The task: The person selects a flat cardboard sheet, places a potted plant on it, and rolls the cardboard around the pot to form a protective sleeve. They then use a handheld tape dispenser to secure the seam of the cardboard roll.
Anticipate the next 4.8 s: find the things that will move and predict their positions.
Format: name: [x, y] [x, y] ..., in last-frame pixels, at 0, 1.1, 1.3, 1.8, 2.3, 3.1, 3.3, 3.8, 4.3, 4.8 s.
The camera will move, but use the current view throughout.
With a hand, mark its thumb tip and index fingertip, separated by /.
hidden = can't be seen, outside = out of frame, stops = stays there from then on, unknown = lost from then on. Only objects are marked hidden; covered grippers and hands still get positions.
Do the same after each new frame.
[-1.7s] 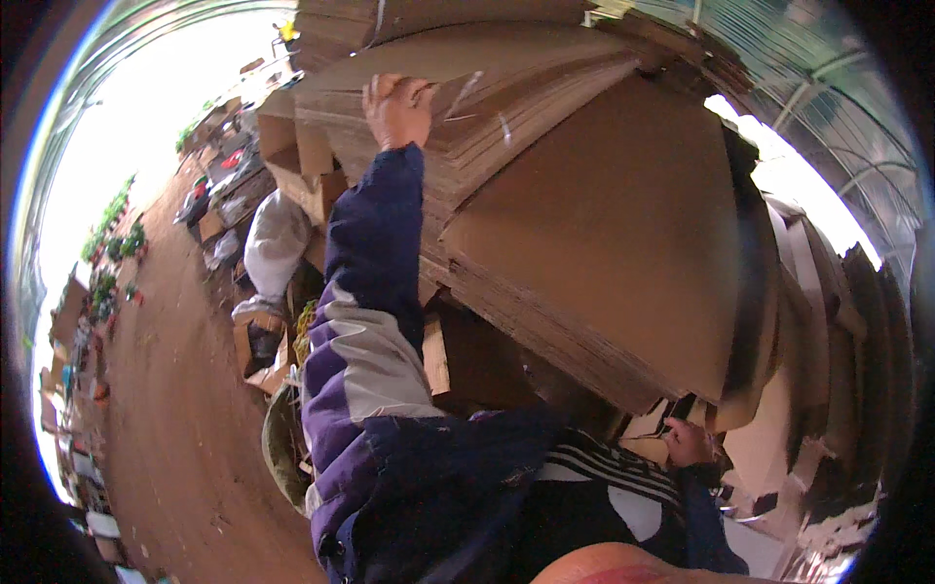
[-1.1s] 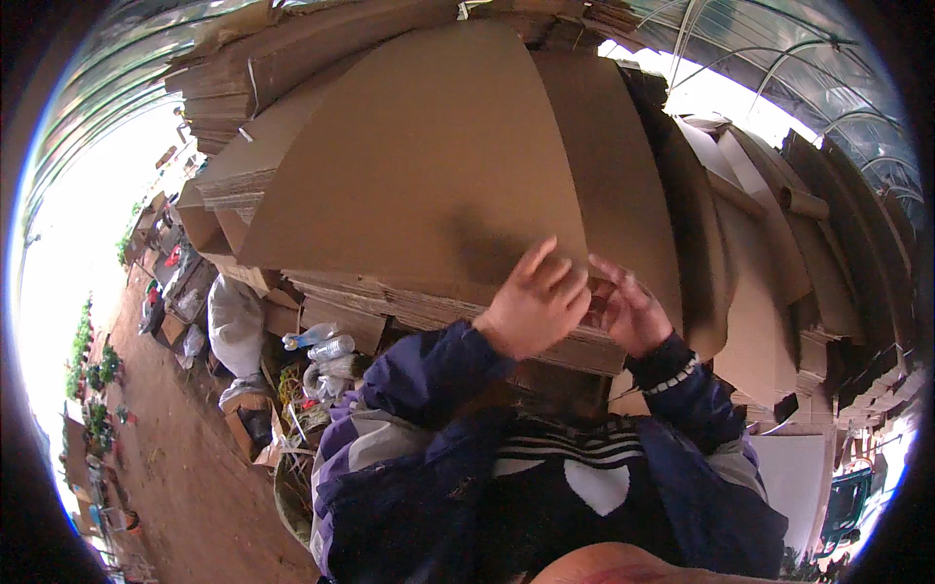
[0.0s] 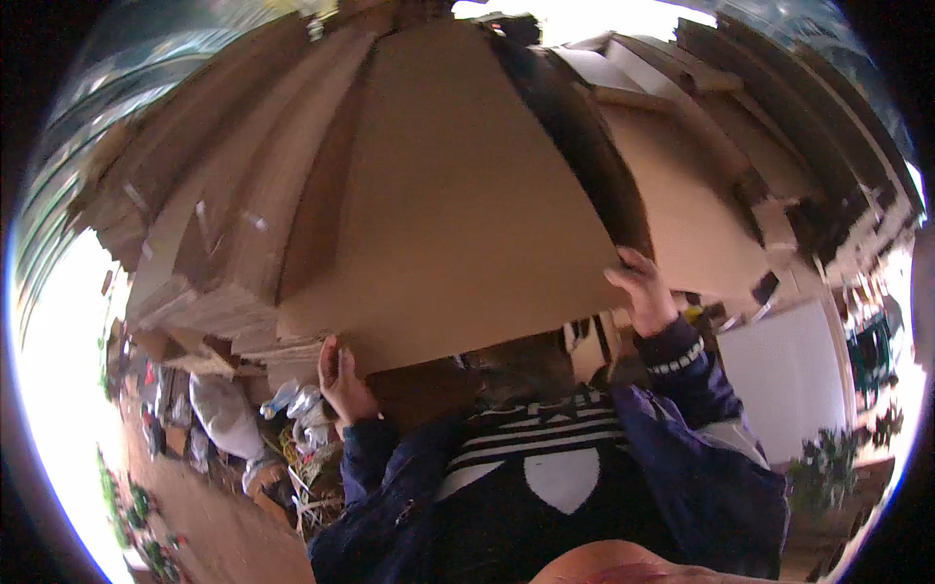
flat brown cardboard sheet: [446, 204] [726, 159] [737, 152] [757, 175] [706, 161] [672, 155] [670, 158] [666, 168] [667, 138] [686, 137]
corrugated cardboard sheet with curled end: [684, 197] [684, 197] [684, 197] [684, 197] [684, 197] [700, 195] [702, 199] [683, 176] [642, 180] [635, 180]
left hand: [345, 352]/[331, 339] [544, 218]/[542, 199] [644, 183]/[644, 165] [685, 243]/[688, 224] [610, 206]/[609, 194] [602, 198]/[586, 166] [603, 189]/[584, 153] [605, 198]/[591, 172] [629, 197]/[607, 195] [635, 229]/[630, 213]
right hand: [607, 288]/[600, 262] [682, 271]/[680, 245] [658, 289]/[649, 273] [656, 325]/[646, 315] [648, 312]/[648, 300] [711, 271]/[705, 266] [722, 272]/[715, 264] [697, 249]/[693, 235] [650, 278]/[651, 258] [656, 294]/[652, 293]

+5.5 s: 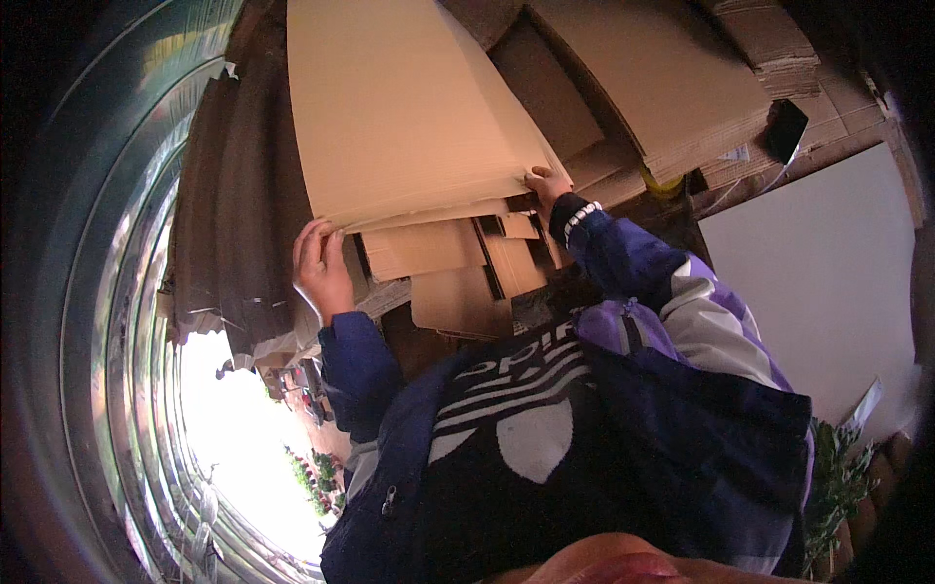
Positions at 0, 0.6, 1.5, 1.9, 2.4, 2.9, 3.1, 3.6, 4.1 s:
flat brown cardboard sheet: [304, 109] [337, 144] [332, 145] [321, 138] [332, 127] [337, 115] stops
corrugated cardboard sheet with curled end: [416, 102] [432, 136] [432, 132] [427, 130] [421, 116] [398, 165] [347, 174] [233, 318] [231, 335]
left hand: [336, 234]/[331, 227] [378, 226]/[375, 214] [371, 236]/[373, 224] [355, 230]/[356, 218] [363, 237]/[365, 226] [435, 306]/[428, 292] [416, 295]/[400, 292] [266, 406]/[257, 409] [252, 384]/[252, 374]
right hand: [524, 176]/[529, 170] [554, 183]/[553, 182] [549, 183]/[551, 183] [542, 181]/[539, 179] [563, 162]/[565, 158] [626, 207]/[616, 207] [623, 190]/[611, 195] [390, 195]/[384, 169] [232, 326]/[222, 310]

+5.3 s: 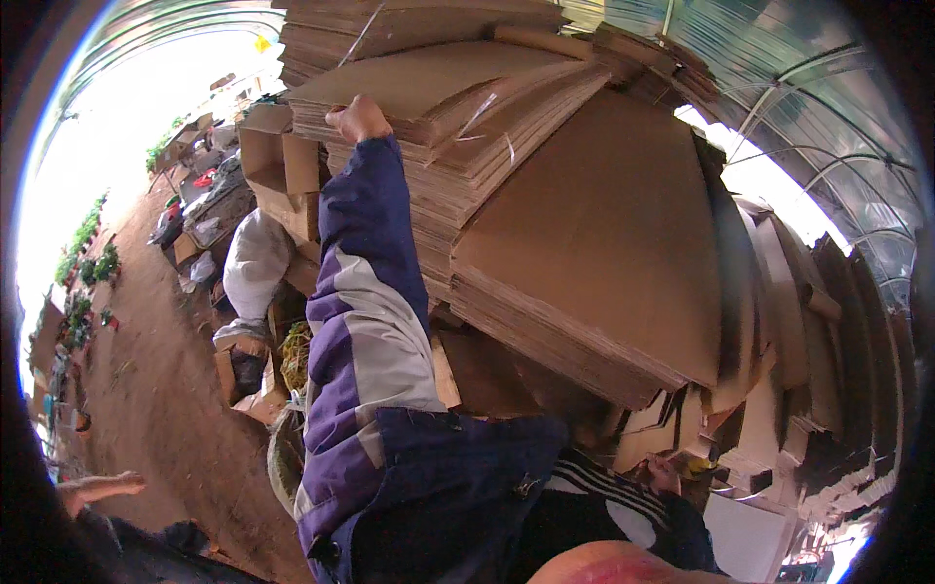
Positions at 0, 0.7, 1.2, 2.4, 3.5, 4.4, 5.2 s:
corrugated cardboard sheet with curled end: [431, 80] [421, 80] [579, 224] [815, 360] [798, 498] [843, 519] hidden
left hand: [359, 91]/[338, 104] [371, 101]/[363, 94] [550, 322]/[565, 313] [710, 297]/[709, 285] [758, 394]/[766, 395] [854, 358]/[854, 352] [847, 517]/[847, 524]
right hand: [655, 458]/[644, 457] [617, 456]/[611, 446] [638, 390]/[630, 357] [777, 501]/[792, 489] [771, 570]/[779, 568] [787, 582]/[794, 583] [829, 524]/[830, 526]

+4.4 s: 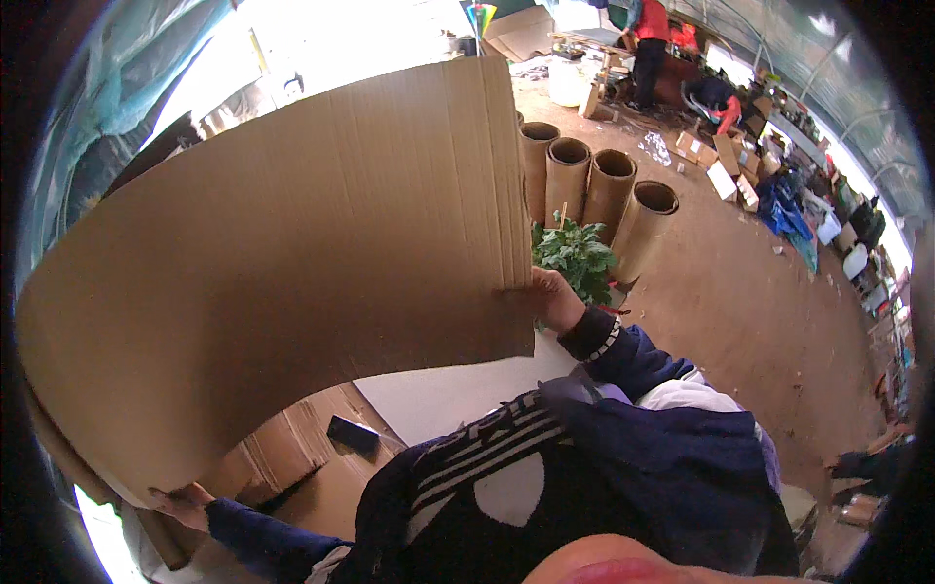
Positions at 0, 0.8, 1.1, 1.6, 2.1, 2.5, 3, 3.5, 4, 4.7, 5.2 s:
corrugated cardboard sheet with curled end: [292, 255] [316, 211] [338, 283] [369, 341] [405, 344] [415, 350] [443, 377] [397, 321] stops
leafy potted plant with stake: [574, 263] [574, 263] [574, 263] [574, 263] [574, 263] [568, 288] [500, 330] [475, 379] [469, 374] [506, 333] [513, 328]
left hand: [153, 489]/[146, 484] [300, 264]/[299, 241] [392, 330]/[360, 285] [432, 392]/[424, 373] [471, 420]/[449, 396] [491, 393]/[463, 378] [524, 405]/[498, 393] [553, 405]/[542, 400] [536, 349]/[533, 343] [502, 386]/[499, 379] [505, 391]/[503, 381]
right hand: [508, 299]/[496, 280] [351, 310]/[342, 296] [361, 375]/[351, 349] [469, 404]/[462, 400] [572, 380]/[566, 372] [603, 325]/[598, 309] [551, 319]/[532, 293] [524, 340]/[492, 313] [520, 339]/[498, 310] [538, 379]/[528, 362] [597, 328]/[590, 298]

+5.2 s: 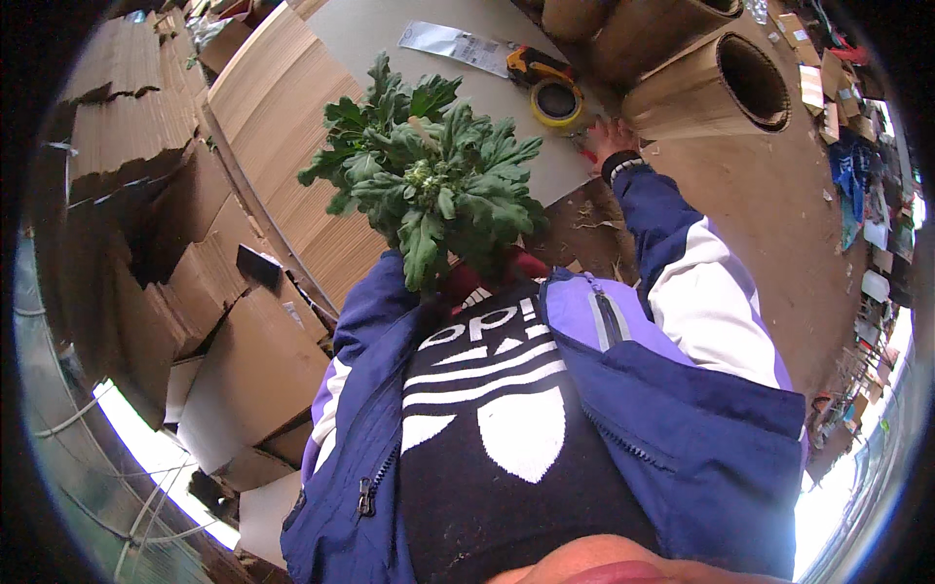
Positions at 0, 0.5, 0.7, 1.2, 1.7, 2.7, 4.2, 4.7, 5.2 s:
leafy potted plant with stake: [427, 178] [424, 192] [424, 192] [424, 192] [418, 207] [413, 223] [397, 210] [410, 209] [414, 206]
red-handled pruning shears: [595, 142] [584, 149] [594, 177] [601, 210] [532, 198] [472, 174] [486, 178] [496, 178] [497, 174]
left hand: [437, 217]/[438, 202] [363, 226]/[357, 205] [297, 195]/[285, 180] [402, 163]/[406, 128] [423, 174]/[434, 139] [391, 154]/[387, 112] [420, 127]/[433, 106] [436, 111]/[442, 102] [440, 108]/[438, 107]
right hand: [591, 164]/[598, 121] [590, 169]/[594, 139] [594, 194]/[590, 182] [605, 242]/[588, 201] [563, 217]/[579, 163] [519, 191]/[524, 138] [524, 191]/[559, 128] [535, 196]/[554, 126] [538, 178]/[558, 135]

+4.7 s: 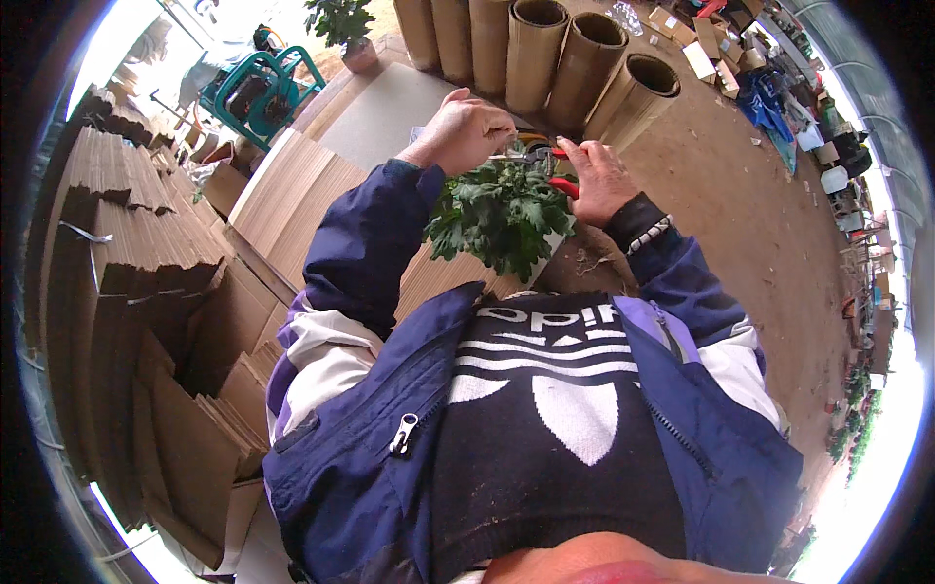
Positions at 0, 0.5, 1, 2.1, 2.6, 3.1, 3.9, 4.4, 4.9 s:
leafy potted plant with stake: [500, 213] [499, 214] [501, 219] [496, 206] [496, 206] [496, 206] [405, 263] [387, 288] [432, 325]
red-handled pruning shears: [552, 169] [553, 167] [557, 165] [600, 216] [558, 206] [558, 182] hidden hidden hidden
left hand: [509, 137]/[507, 134] [508, 137]/[505, 138] [513, 136]/[510, 140] [338, 255]/[342, 253] [470, 189]/[451, 133] [480, 343]/[474, 337] [503, 275]/[470, 257] [480, 263]/[451, 258] [507, 281]/[479, 286]
right hand: [569, 190]/[565, 140] [567, 176]/[570, 144] [570, 172]/[567, 144] [590, 236]/[598, 215] [571, 222]/[573, 201] [562, 182]/[580, 165] [497, 237]/[486, 212] [455, 234]/[453, 212] [474, 260]/[467, 250]

